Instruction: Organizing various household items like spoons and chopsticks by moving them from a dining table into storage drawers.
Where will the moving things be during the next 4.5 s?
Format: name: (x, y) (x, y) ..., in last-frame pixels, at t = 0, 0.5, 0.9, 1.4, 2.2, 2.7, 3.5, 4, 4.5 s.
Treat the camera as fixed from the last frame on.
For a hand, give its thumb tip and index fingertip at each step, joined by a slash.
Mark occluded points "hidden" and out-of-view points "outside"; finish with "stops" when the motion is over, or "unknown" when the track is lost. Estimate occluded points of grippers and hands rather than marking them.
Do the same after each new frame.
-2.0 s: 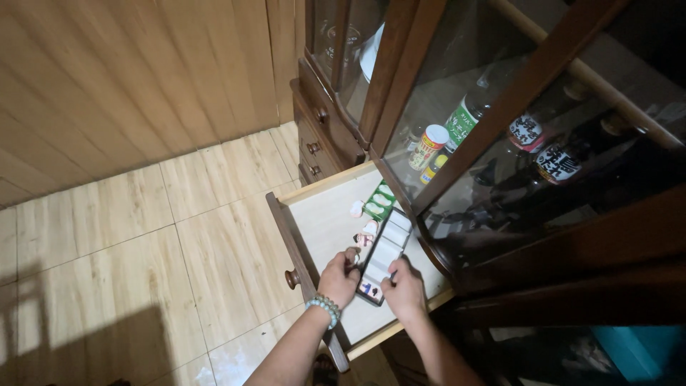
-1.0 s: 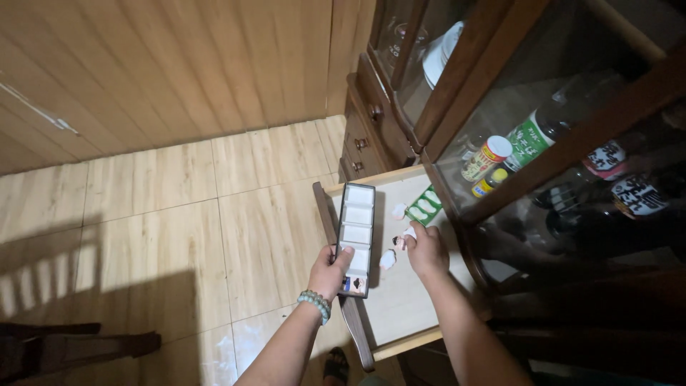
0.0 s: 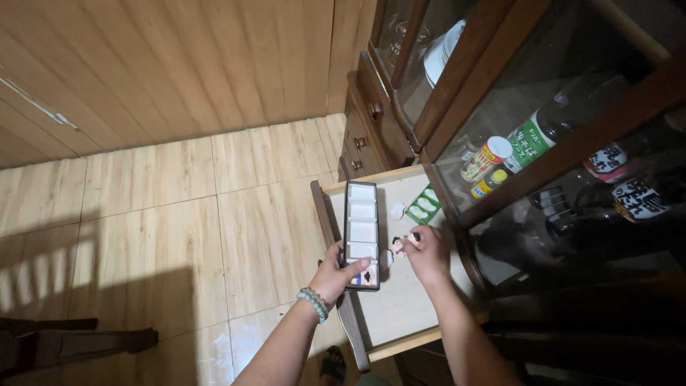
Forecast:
black box with white compartments: (361, 235) (364, 238) (361, 236) (357, 236) (355, 242) (362, 250) (354, 250) (354, 256) (355, 260)
ceramic figure chopstick rest: (414, 238) (368, 253) (354, 263) stops
ceramic figure chopstick rest: (387, 258) (387, 258) (387, 258) (391, 265) (397, 243) (360, 249) (353, 259) stops
ceramic figure chopstick rest: (397, 246) hidden hidden hidden hidden hidden (402, 252) (379, 224) (351, 238)
left hand: (373, 263)/(352, 244) (374, 269)/(353, 247) (367, 263)/(348, 242) (358, 253)/(349, 240) (351, 243)/(349, 255) (358, 250)/(354, 260) (345, 237)/(352, 254) (350, 242)/(350, 261) (348, 245)/(350, 267)
right hand: (403, 244)/(411, 235) (377, 262)/(373, 245) (380, 248)/(374, 239) (390, 277)/(389, 255) (399, 252)/(402, 246) (373, 251)/(369, 249) (401, 259)/(395, 246) (383, 227)/(389, 218) (376, 223)/(377, 221)

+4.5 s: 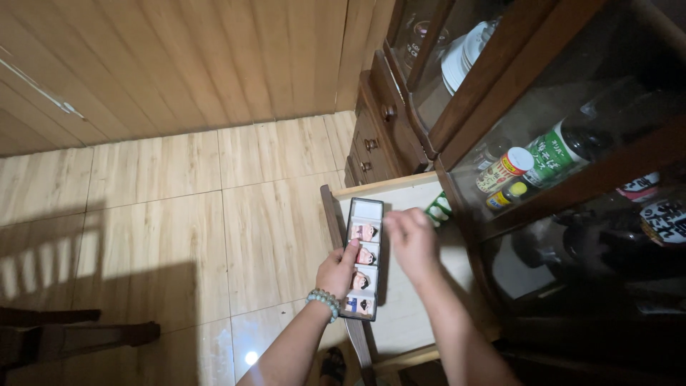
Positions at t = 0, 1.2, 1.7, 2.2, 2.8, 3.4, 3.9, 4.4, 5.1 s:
black box with white compartments: (363, 257) (360, 265) (339, 268) (281, 289) (182, 331) (60, 376) outside outside outside
ceramic figure chopstick rest: hidden (394, 207) (345, 219) (279, 237) (178, 270) outside stops
left hand: (357, 242)/(358, 264) (358, 245)/(355, 267) (341, 247)/(341, 273) (289, 263)/(296, 286) (204, 293)/(221, 315) (79, 352)/(122, 351) (12, 383)/(41, 377) outside (137, 282)/(130, 259)
right hand: (386, 221)/(388, 219) (393, 213)/(400, 197) (355, 218)/(356, 214) (309, 234)/(304, 223) (221, 257)/(218, 245) (131, 310)/(128, 298) (96, 347)/(100, 326) (71, 326)/(64, 321) (176, 251)/(173, 251)

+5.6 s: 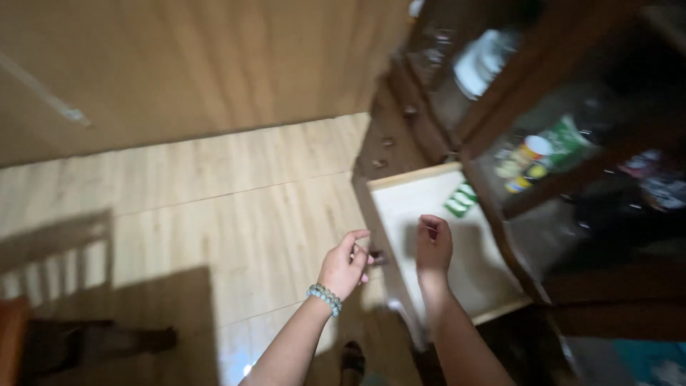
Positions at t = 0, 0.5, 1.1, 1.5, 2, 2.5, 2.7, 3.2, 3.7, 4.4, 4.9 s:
green box of chopstick rests: (462, 198) (444, 203) (453, 202) (420, 218) (323, 223) (83, 336) (41, 344) (8, 338) outside stops
left hand: (361, 252)/(369, 236) (397, 253)/(401, 240) (381, 256)/(386, 243) (374, 256)/(378, 244) (314, 268)/(317, 252) (147, 357)/(124, 341) (112, 383)/(86, 372) outside outside outside outside
right hand: (422, 226)/(424, 218) (420, 218)/(436, 197) (431, 221)/(452, 199) (417, 249)/(425, 223) (338, 256)/(337, 223) (156, 331)/(125, 313) (121, 334)/(87, 320) (86, 328)/(53, 315) (99, 375)/(65, 371) outside outside

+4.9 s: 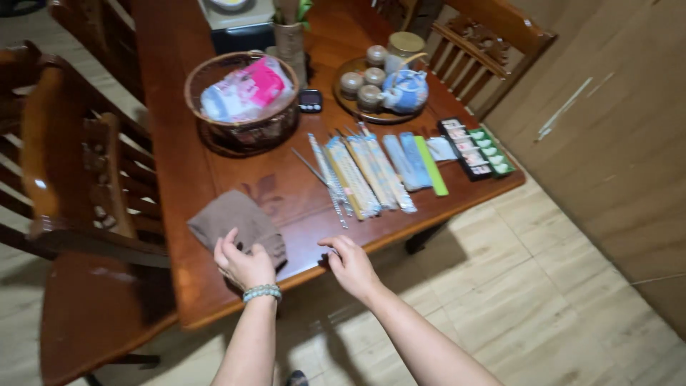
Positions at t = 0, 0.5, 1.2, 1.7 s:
brown cloth: (236, 227) (257, 233) (477, 284) outside
left hand: (257, 249)/(237, 232) (267, 240)/(228, 233) (469, 299)/(467, 242) outside
right hand: (333, 255)/(319, 245) (283, 253)/(284, 237) (490, 261)/(505, 262) outside

